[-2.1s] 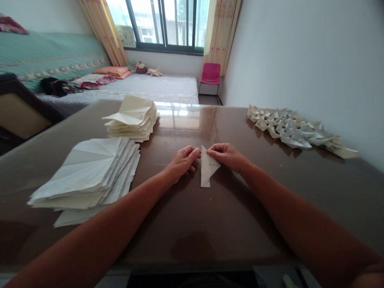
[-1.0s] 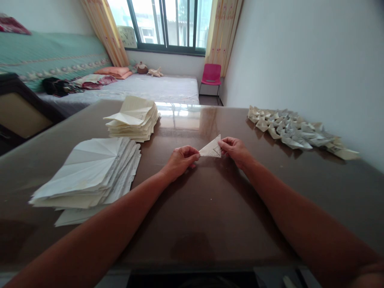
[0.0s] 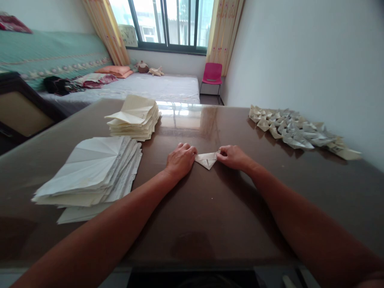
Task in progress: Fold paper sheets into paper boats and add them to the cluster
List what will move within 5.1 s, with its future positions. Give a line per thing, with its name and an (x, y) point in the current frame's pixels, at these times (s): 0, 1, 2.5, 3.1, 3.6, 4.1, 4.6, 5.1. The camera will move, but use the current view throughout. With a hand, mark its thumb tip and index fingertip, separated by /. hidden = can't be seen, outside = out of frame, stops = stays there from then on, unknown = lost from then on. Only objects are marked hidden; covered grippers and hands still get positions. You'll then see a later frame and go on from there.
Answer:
left hand: (196, 154)/(196, 154) (193, 166)/(200, 162) (201, 156)/(203, 141) (202, 158)/(209, 144) (198, 157)/(206, 145) (199, 162)/(206, 152) (193, 166)/(199, 166) (198, 168)/(202, 169)
right hand: (218, 156)/(221, 161) (209, 158)/(208, 153) (201, 162)/(201, 151) (205, 159)/(202, 151) (210, 157)/(206, 151) (209, 161)/(204, 155) (213, 164)/(208, 160) (216, 166)/(208, 166)

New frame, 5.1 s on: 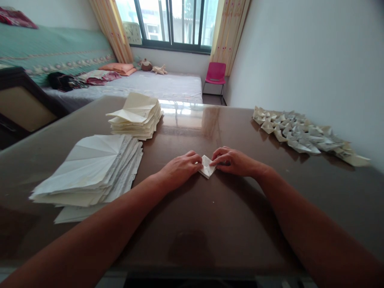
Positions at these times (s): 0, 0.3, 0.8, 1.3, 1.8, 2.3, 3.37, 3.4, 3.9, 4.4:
left hand: (199, 170)/(203, 171) (199, 172)/(203, 172) (200, 173)/(209, 170) (200, 174)/(208, 171) (199, 171)/(200, 171) (200, 170)/(200, 170) (199, 161)/(198, 160) (199, 161)/(198, 160) (201, 168)/(204, 166) (201, 171)/(206, 167)
right hand: (218, 169)/(210, 168) (218, 169)/(209, 170) (220, 167)/(216, 167) (218, 169)/(217, 169) (211, 179)/(208, 171) (216, 173)/(209, 170) (211, 162)/(211, 162) stops

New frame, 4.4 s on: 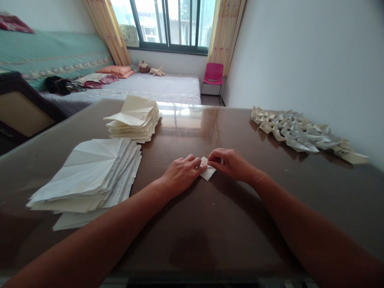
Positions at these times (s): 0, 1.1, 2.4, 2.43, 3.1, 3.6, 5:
folded off-white paper: (207, 170) (203, 169) (206, 169) (206, 169) (207, 157) (204, 166) (205, 168)
left hand: (200, 173)/(206, 168) (191, 171)/(193, 173) (198, 165)/(198, 162) (200, 165)/(199, 160) (195, 158)/(197, 157) (199, 171)/(202, 163) (199, 174)/(200, 171)
right hand: (211, 165)/(211, 165) (212, 170)/(202, 160) (206, 163)/(205, 160) (205, 163)/(204, 160) (210, 158)/(209, 149) (207, 163)/(206, 162) (213, 175)/(209, 171)

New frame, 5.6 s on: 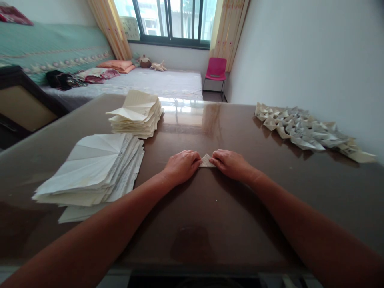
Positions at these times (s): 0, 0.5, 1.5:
left hand: (202, 161)/(199, 164) (202, 162)/(200, 159) (203, 171)/(203, 168)

